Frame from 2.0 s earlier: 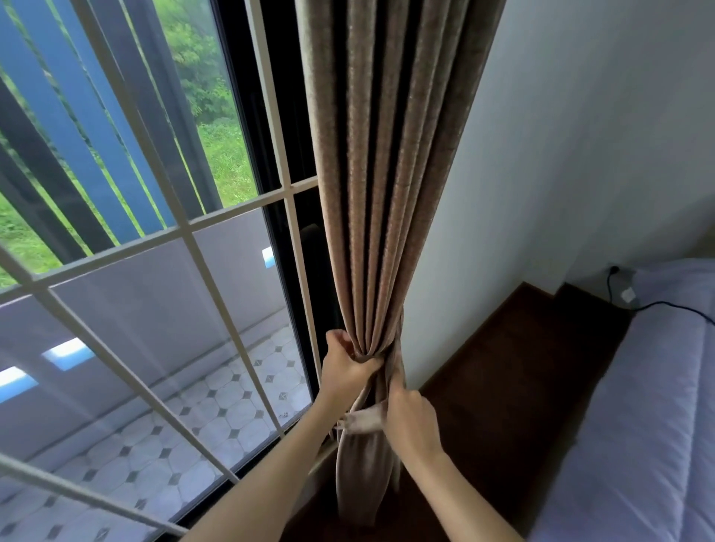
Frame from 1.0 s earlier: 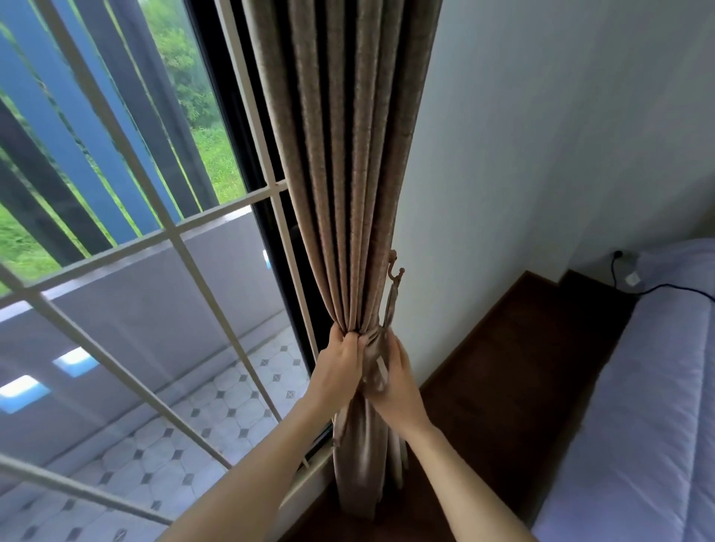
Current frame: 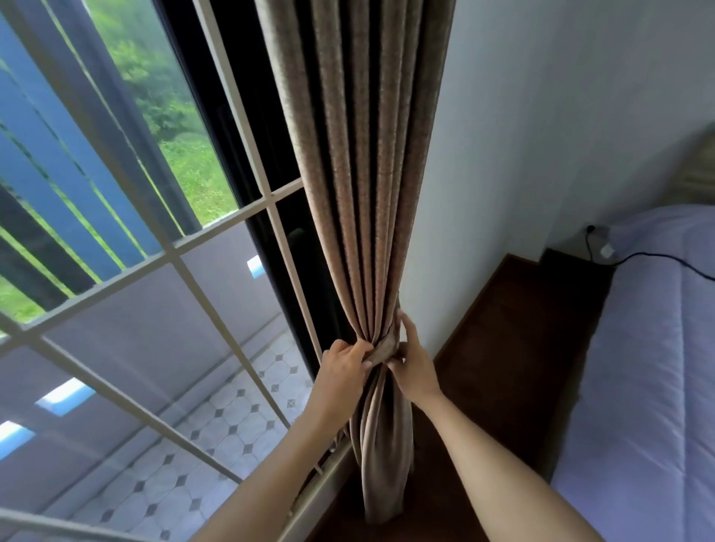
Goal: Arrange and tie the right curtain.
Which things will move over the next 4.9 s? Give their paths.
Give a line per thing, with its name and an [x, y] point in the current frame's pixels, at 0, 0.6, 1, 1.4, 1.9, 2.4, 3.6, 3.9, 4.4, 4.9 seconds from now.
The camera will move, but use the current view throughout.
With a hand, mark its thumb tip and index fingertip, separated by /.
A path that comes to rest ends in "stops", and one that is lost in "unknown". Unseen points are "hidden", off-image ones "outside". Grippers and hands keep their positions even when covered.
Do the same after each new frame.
brown pleated curtain: [364, 224] [382, 214] [364, 215] [336, 212] [322, 213] [334, 231] [314, 195] [325, 191] [326, 186] [350, 191]
brown fabric tieback: [382, 350] [391, 347] [399, 346] [400, 347] [395, 352] [391, 347] [385, 321] [391, 315] [396, 319] [402, 323]
left hand: [368, 352]/[371, 343] [368, 342]/[350, 341] [379, 341]/[379, 327] unknown
right hand: [387, 359]/[397, 314] [399, 359]/[408, 319] [387, 364]/[401, 322] [392, 354]/[401, 340] [415, 347]/[397, 327] [385, 300]/[381, 322] [387, 283]/[379, 283] [398, 275]/[387, 280] [400, 275]/[387, 284] [403, 280]/[403, 293]

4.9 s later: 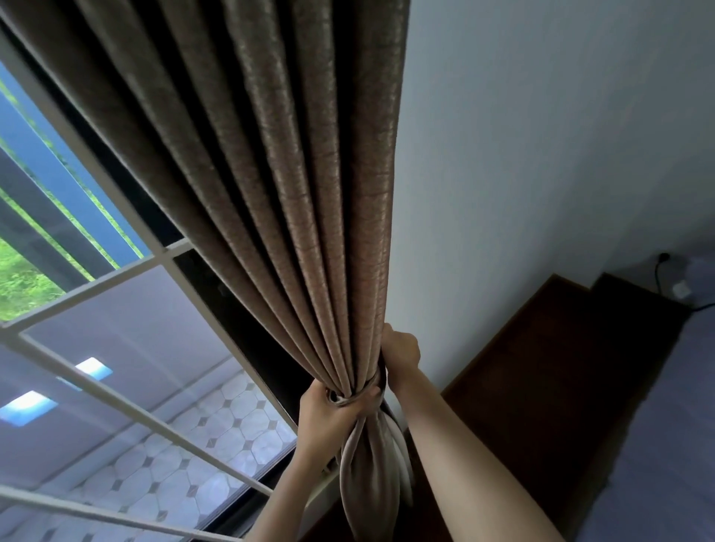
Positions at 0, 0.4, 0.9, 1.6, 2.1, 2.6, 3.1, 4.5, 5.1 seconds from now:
brown pleated curtain: [307, 229] [277, 236] [307, 226] [319, 216] [294, 211] [304, 208] [288, 198] [308, 245] [336, 242]
brown fabric tieback: [369, 389] [348, 405] [346, 404] [354, 391] [351, 397] [356, 407] [345, 400] stops
left hand: [376, 394]/[361, 377] [334, 420]/[314, 401] [317, 393]/[322, 385] [325, 383]/[325, 371] [325, 378]/[314, 370] [343, 404]/[338, 395] [301, 378]/[304, 378] [306, 370]/[303, 389] [331, 386]/[319, 380]
right hand: [386, 328]/[380, 346] [375, 388]/[359, 375] [365, 380]/[365, 374] [375, 412]/[374, 407] [381, 416]/[371, 402] [367, 352]/[373, 374] [374, 391]/[343, 360] [350, 413]/[355, 419] [364, 421]/[362, 421]

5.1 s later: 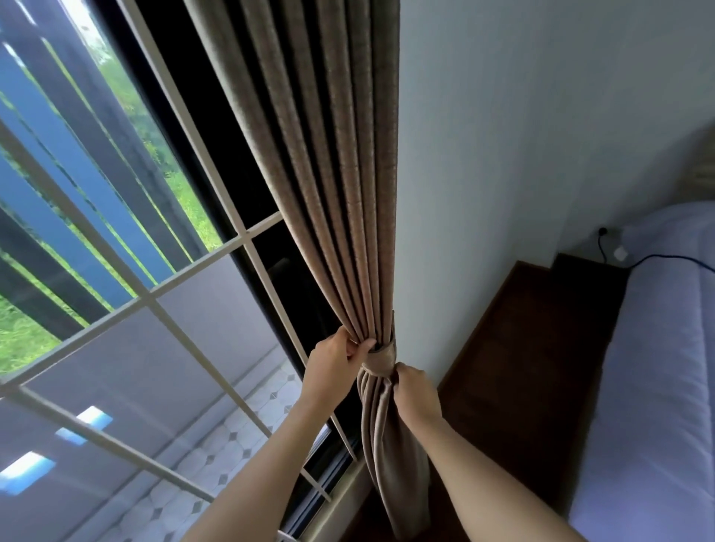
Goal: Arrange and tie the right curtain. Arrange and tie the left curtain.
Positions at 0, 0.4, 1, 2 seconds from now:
brown pleated curtain: [346, 235] [365, 221] [389, 210] [389, 210]
left hand: [369, 340]/[356, 341] [378, 351]/[367, 343] [281, 404]/[281, 378] outside
right hand: [395, 376]/[392, 379] [413, 379]/[412, 377] [306, 401]/[336, 373] outside

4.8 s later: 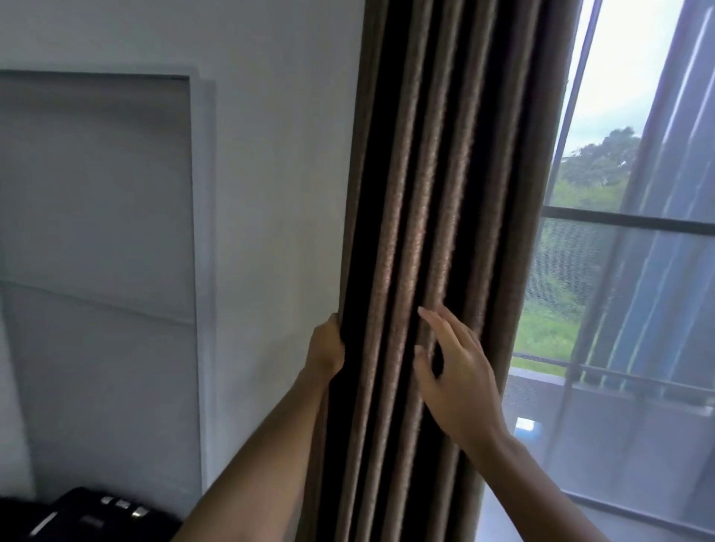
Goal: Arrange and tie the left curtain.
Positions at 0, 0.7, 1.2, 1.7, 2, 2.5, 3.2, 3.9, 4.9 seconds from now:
brown pleated curtain: [433, 268] [418, 318] [413, 348] [429, 360] [434, 356] [418, 334] [438, 314] [435, 353] [439, 343]
left hand: [347, 328]/[349, 330] [306, 400]/[324, 376] [326, 364]/[324, 349] [353, 399]/[364, 373] [380, 399]/[381, 382] [336, 380]/[349, 352] [349, 368]/[358, 344] [351, 389]/[367, 368] [357, 379]/[366, 351]
right hand: [422, 350]/[422, 309] [369, 407]/[379, 362] [355, 504]/[359, 432] [378, 537]/[381, 462] outside/[348, 469] [412, 275]/[440, 232] [388, 470]/[392, 412] [347, 473]/[343, 450] [387, 476]/[393, 418]

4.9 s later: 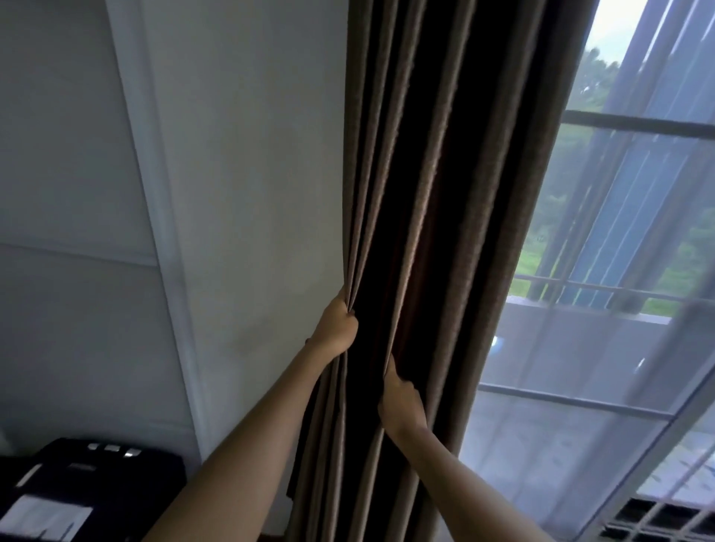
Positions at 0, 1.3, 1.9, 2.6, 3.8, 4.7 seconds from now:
brown pleated curtain: [430, 268] [429, 264] [442, 232] [430, 269] [411, 264] [396, 271]
left hand: [352, 309]/[359, 280] [371, 314]/[377, 295] [368, 317]/[376, 295] [368, 341]/[374, 307] [377, 332]/[386, 302] [387, 354]/[397, 324]
right hand: [385, 397]/[388, 344] [479, 145]/[504, 84] [446, 247]/[477, 201] [387, 430]/[384, 372] [447, 325]/[436, 286] [361, 411]/[366, 342]

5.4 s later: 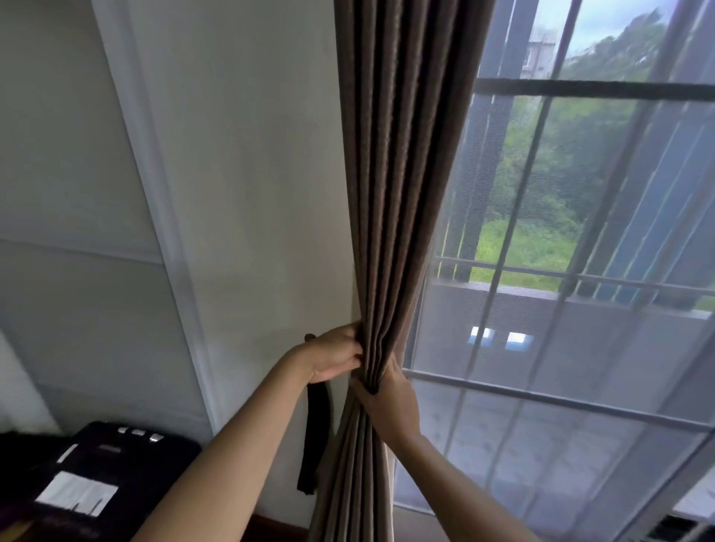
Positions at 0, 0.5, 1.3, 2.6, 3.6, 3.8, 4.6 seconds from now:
brown pleated curtain: [391, 268] [391, 272] [408, 272] [388, 285] [385, 293] [387, 294] [379, 296]
left hand: [373, 357]/[386, 333] [374, 349]/[386, 334] [373, 366]/[388, 358] [367, 406]/[378, 387] [371, 377]/[360, 365] [369, 375]/[362, 368] [350, 376]/[355, 368]
right hand: [358, 381]/[364, 343] [384, 396]/[382, 364] [396, 425]/[398, 427] [379, 467]/[394, 410] [365, 396]/[372, 381] [366, 394]/[367, 381] [357, 394]/[355, 374]

